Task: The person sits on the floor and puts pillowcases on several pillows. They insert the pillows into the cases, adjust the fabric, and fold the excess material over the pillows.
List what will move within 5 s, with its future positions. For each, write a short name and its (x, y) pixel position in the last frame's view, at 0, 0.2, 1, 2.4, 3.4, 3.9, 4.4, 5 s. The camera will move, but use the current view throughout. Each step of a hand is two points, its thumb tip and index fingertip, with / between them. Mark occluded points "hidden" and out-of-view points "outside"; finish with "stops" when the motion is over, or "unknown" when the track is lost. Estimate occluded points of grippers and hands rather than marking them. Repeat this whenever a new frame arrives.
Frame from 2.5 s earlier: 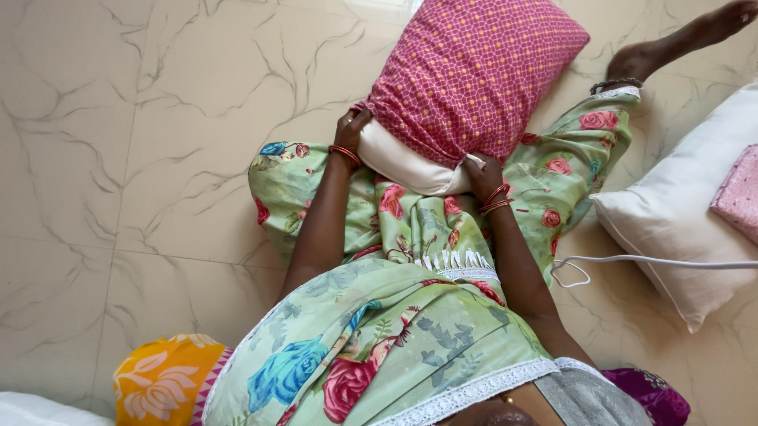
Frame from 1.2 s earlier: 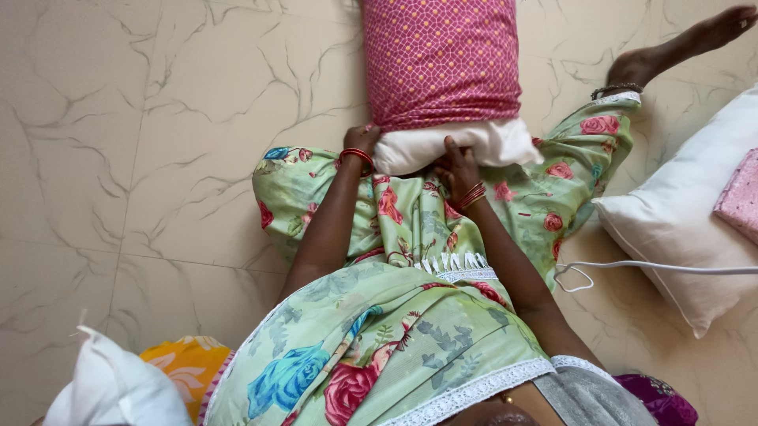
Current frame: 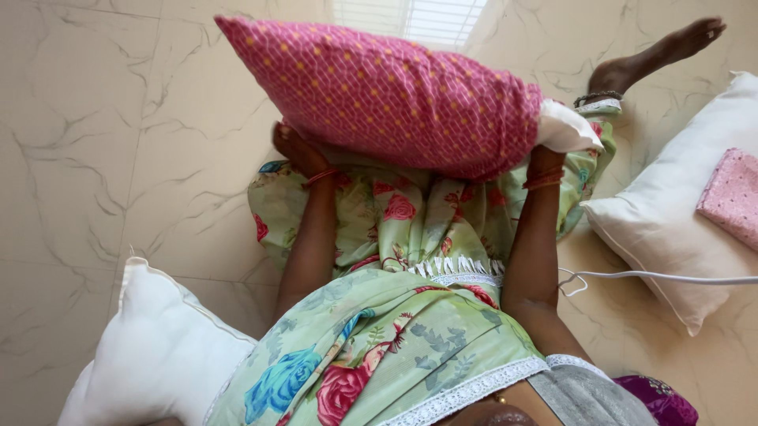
dark pink patterned pillowcase: (391, 101) (398, 117) (389, 129) (392, 70) (380, 108) (363, 102) (374, 101) (391, 119)
white pillow: (564, 128) (574, 133) (619, 124) (533, 79) (537, 118) (499, 105) (493, 108) (495, 168)
left hand: (281, 131)/(273, 124) (247, 95)/(237, 75) (112, 87)/(142, 88) (277, 112)/(287, 119) (239, 114)/(213, 122) (328, 104)/(306, 95) (328, 131)/(323, 101) (315, 139)/(322, 125)
right hand: (552, 114)/(546, 101) (547, 121)/(548, 110) (607, 113)/(615, 100) (511, 154)/(529, 132) (618, 167)/(636, 172) (500, 132)/(525, 108) (493, 159)/(498, 152) (522, 62)/(523, 71)

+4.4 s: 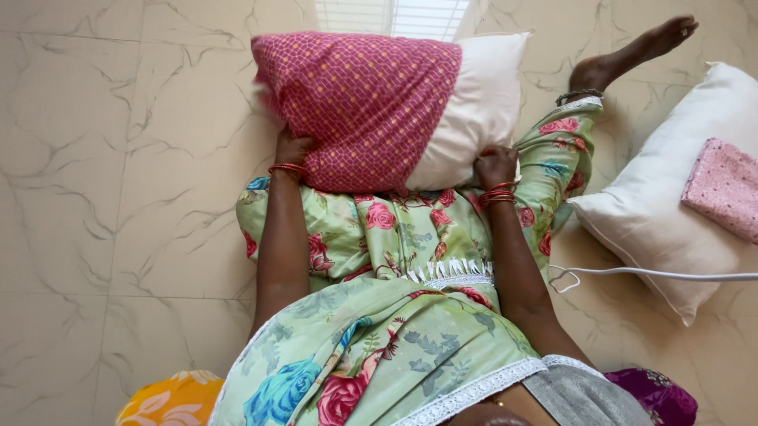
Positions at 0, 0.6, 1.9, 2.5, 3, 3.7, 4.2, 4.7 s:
dark pink patterned pillowcase: (358, 109) (375, 126) (365, 156) (301, 164) (260, 164) (271, 162) (286, 160) (262, 159)
white pillow: (476, 109) (481, 168) (539, 134) (469, 150) (416, 125) (410, 64) stops
left hand: (314, 140)/(308, 111) (301, 149)/(308, 135) (233, 128)/(244, 125) (126, 158)/(150, 169) (179, 204)/(193, 215) (322, 145)/(308, 137) (381, 190)/(376, 163) (283, 147)/(294, 146)
right hand: (480, 159)/(484, 152) (499, 64)/(501, 72) (523, 135)/(507, 142) (538, 118)/(526, 131) (546, 93)/(536, 107) (435, 168)/(451, 141) (445, 174)/(447, 158) (414, 126)/(421, 83)

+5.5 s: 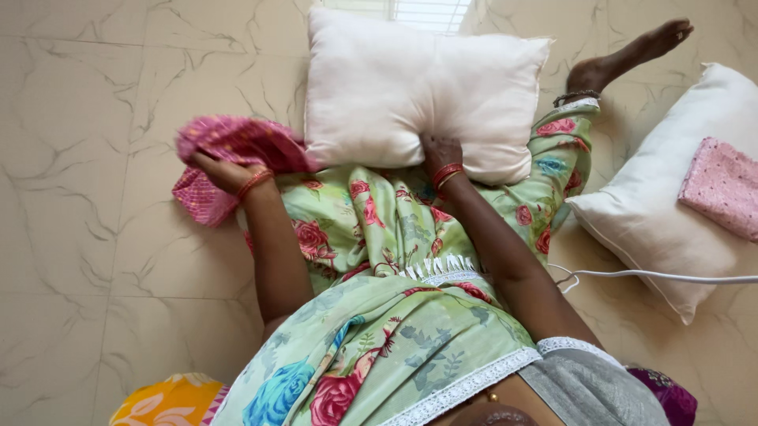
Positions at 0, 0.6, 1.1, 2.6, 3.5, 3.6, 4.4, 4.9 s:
dark pink patterned pillowcase: (243, 151) (384, 105) (392, 110) (416, 104) (444, 118) (445, 117) (436, 99) (445, 90)
white pillow: (423, 97) (453, 143) (430, 154) (381, 114) stops
left hand: (186, 148)/(192, 128) (422, 163)/(427, 145) (275, 135)/(262, 133) (353, 162)/(346, 143) (371, 151)/(354, 125) (363, 135)/(359, 119) outside outside
right hand: (424, 160)/(424, 142) (405, 182)/(417, 159) (408, 186)/(423, 161) (455, 101)/(471, 85) (528, 151)/(525, 146) (531, 149)/(531, 146) (756, 56)/(746, 48) (756, 49)/outside

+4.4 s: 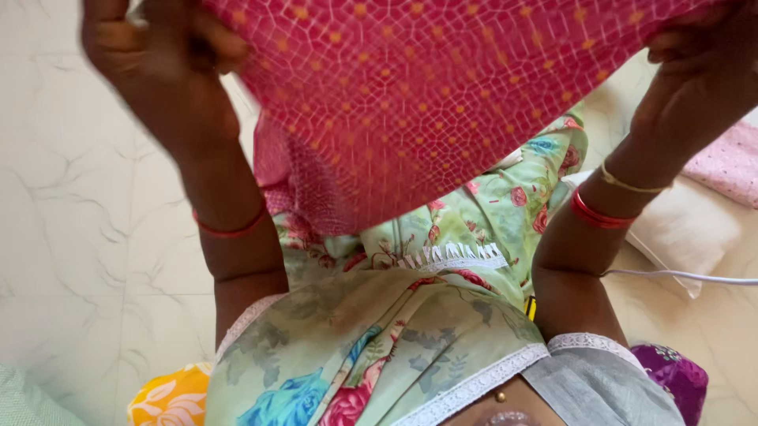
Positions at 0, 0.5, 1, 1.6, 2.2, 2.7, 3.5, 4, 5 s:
dark pink patterned pillowcase: (415, 95) (423, 86) (407, 87) (396, 87) (403, 82) (397, 83) (403, 77) (368, 111) (423, 136)
right hand: (718, 45)/(708, 38) (716, 38)/(726, 20) (510, 223)/(514, 194) (390, 172)/(385, 151) (494, 128)/(528, 122) (489, 137)/(519, 113) (577, 85)/(581, 82) (507, 125)/(520, 109) (684, 133)/(683, 125)

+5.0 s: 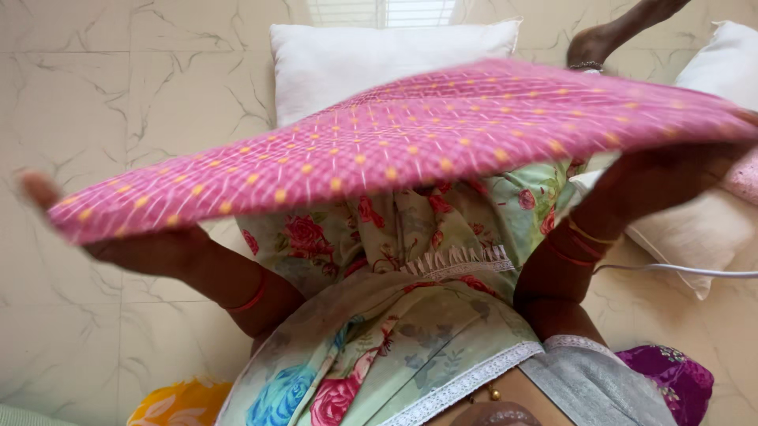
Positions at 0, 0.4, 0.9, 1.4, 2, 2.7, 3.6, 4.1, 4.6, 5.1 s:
dark pink patterned pillowcase: (415, 136) (410, 95) (396, 97) (397, 97) (396, 99) (394, 91) (410, 101) (455, 98) (426, 100) (405, 90)
left hand: (111, 191)/(110, 157) (144, 25)/outside (260, 88)/(228, 73) (291, 147)/(266, 135) (276, 130)/(284, 140) (279, 155)/(250, 127) (186, 61)/(176, 42) (326, 147)/(320, 131) (339, 166)/(334, 138) (341, 160)/(339, 141)
right hand: (694, 111)/(692, 103) outside (555, 79)/(573, 59) (510, 162)/(520, 154) (513, 155)/(518, 152) (545, 131)/(535, 139) (712, 76)/(688, 58) (675, 146)/(660, 131) (553, 27)/(554, 31) (337, 132)/(341, 128)

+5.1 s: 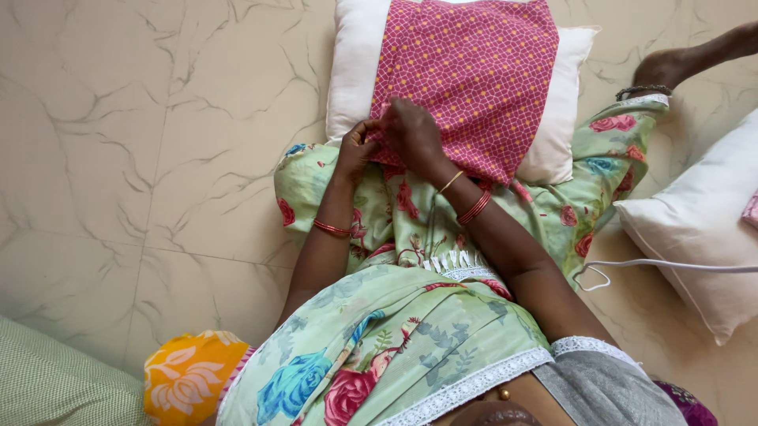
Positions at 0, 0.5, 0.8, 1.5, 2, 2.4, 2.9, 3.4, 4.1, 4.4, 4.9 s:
dark pink patterned pillowcase: (464, 83) (465, 85) (458, 83) (453, 87) (493, 194) (500, 118) (461, 103) (455, 119) (455, 77) (456, 80) (455, 83)
left hand: (381, 143)/(383, 122) (372, 128)/(381, 121) (370, 121)/(379, 122) (373, 140)/(375, 150) (361, 220)/(332, 206) (381, 114)/(361, 106) (375, 168)/(378, 162) (354, 183)/(364, 174) (422, 60)/(424, 44) (447, 90)/(443, 43) (447, 75)/(425, 33)
right hand: (388, 113)/(392, 110) (399, 79)/(394, 86) (387, 175)/(379, 154) (524, 172)/(528, 147) (675, 185)/(690, 168) (672, 143)/(660, 112) (551, 191)/(537, 167) (576, 200)/(555, 189) (504, 73)/(519, 46) (448, 75)/(456, 48) (464, 70)/(495, 43)

